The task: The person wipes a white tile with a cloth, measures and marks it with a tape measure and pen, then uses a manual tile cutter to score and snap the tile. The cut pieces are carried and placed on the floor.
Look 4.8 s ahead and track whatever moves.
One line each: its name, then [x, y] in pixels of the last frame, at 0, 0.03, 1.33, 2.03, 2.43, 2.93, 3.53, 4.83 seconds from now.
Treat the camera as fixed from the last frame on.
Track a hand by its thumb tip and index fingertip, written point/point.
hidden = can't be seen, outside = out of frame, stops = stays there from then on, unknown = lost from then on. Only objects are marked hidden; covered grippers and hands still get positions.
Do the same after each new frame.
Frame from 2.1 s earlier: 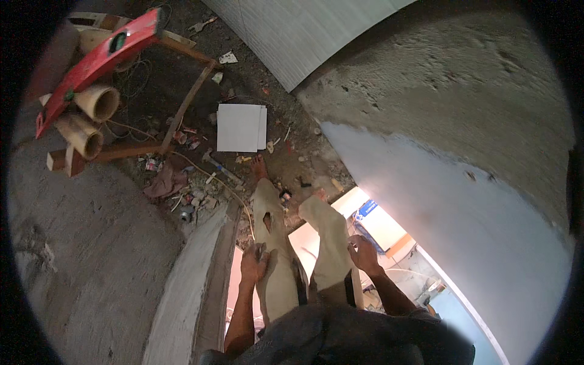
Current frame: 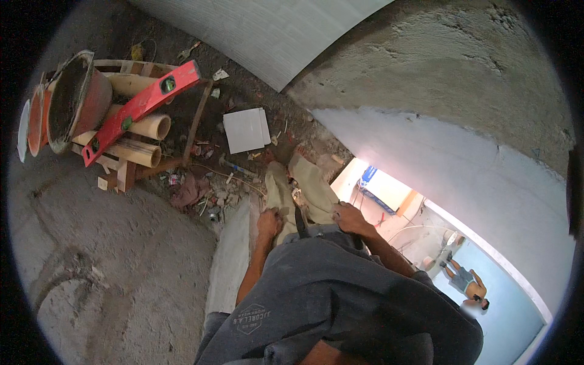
red spirit level: [135, 110] [135, 110] [135, 110] [129, 118] [123, 158] [100, 165] [100, 150] [89, 152]
left hand: [279, 218]/[277, 214] [280, 217]/[277, 213] [241, 176]/[237, 174] [176, 77]/[183, 77] [175, 147]/[176, 141] [119, 180]/[125, 179] [109, 158]/[110, 169] unknown
right hand: [335, 219]/[335, 212] [333, 218]/[334, 211] [336, 190]/[337, 187] [373, 178]/[365, 180] [367, 169]/[364, 167] [361, 161]/[357, 158] [359, 178]/[357, 175] [362, 205]/[358, 205]

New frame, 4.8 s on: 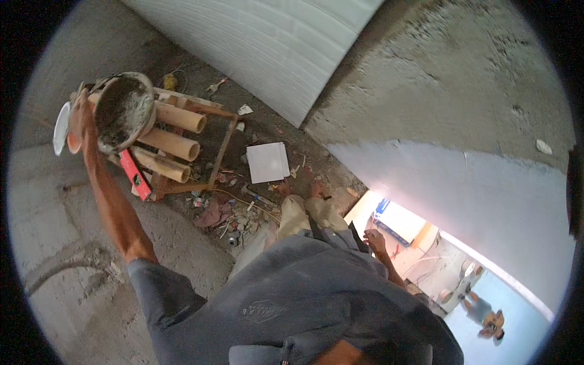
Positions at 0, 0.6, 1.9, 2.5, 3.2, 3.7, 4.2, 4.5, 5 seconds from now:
mortar-caked bucket with wire handle: [123, 111] [273, 162] [352, 205] [340, 203] stops
left hand: [86, 83]/[87, 95] [267, 144]/[258, 161] [304, 225]/[293, 222] [306, 229]/[294, 228] [305, 232]/[294, 227] [302, 246]/[293, 246] [300, 250]/[298, 247] [299, 248]/[294, 241] [302, 257]/[299, 252]
right hand: [368, 231]/[365, 231] [353, 187]/[350, 174] [360, 221]/[367, 224] [355, 230]/[361, 230] [348, 227]/[350, 221] [343, 240]/[351, 243] [346, 238]/[351, 237] [342, 234]/[346, 232] [343, 229]/[345, 229]

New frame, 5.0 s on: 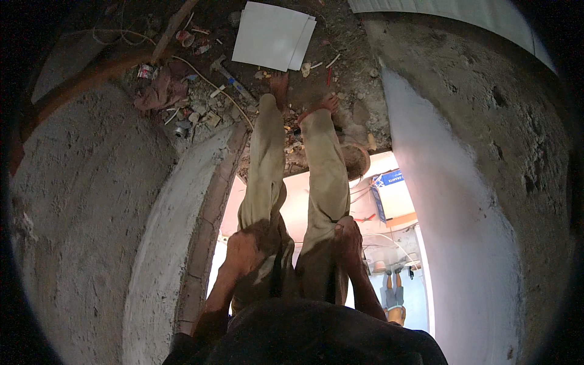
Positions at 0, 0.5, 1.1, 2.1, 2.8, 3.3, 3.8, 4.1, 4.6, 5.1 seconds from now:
mortar-caked bucket with wire handle: [354, 160] [354, 160] [354, 160] [358, 154] [303, 20] outside outside stops
left hand: [259, 249]/[257, 236] [268, 198]/[262, 206] [252, 120]/[251, 125] [256, 132]/[256, 138] [259, 134]/[258, 142] [259, 131]/[259, 134] [260, 144]/[258, 140] [257, 155]/[251, 156] [233, 137]/[230, 123] [189, 136]/[189, 132]
right hand: [338, 226]/[340, 225] [344, 231]/[347, 231] [366, 157]/[375, 152] [362, 188]/[364, 200] [319, 22]/[328, 38] outside [309, 171]/[322, 167] [323, 215]/[334, 211] [344, 230]/[348, 223] [352, 248]/[354, 239]

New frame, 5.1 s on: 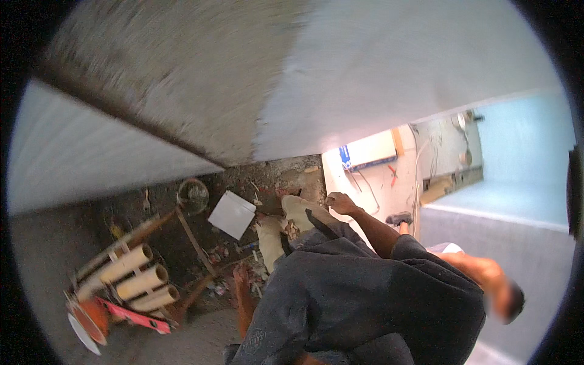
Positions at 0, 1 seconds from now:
left hand: [241, 261]/[244, 264] [244, 247]/[244, 242]
right hand: [325, 202]/[326, 199] [288, 228]/[290, 222]

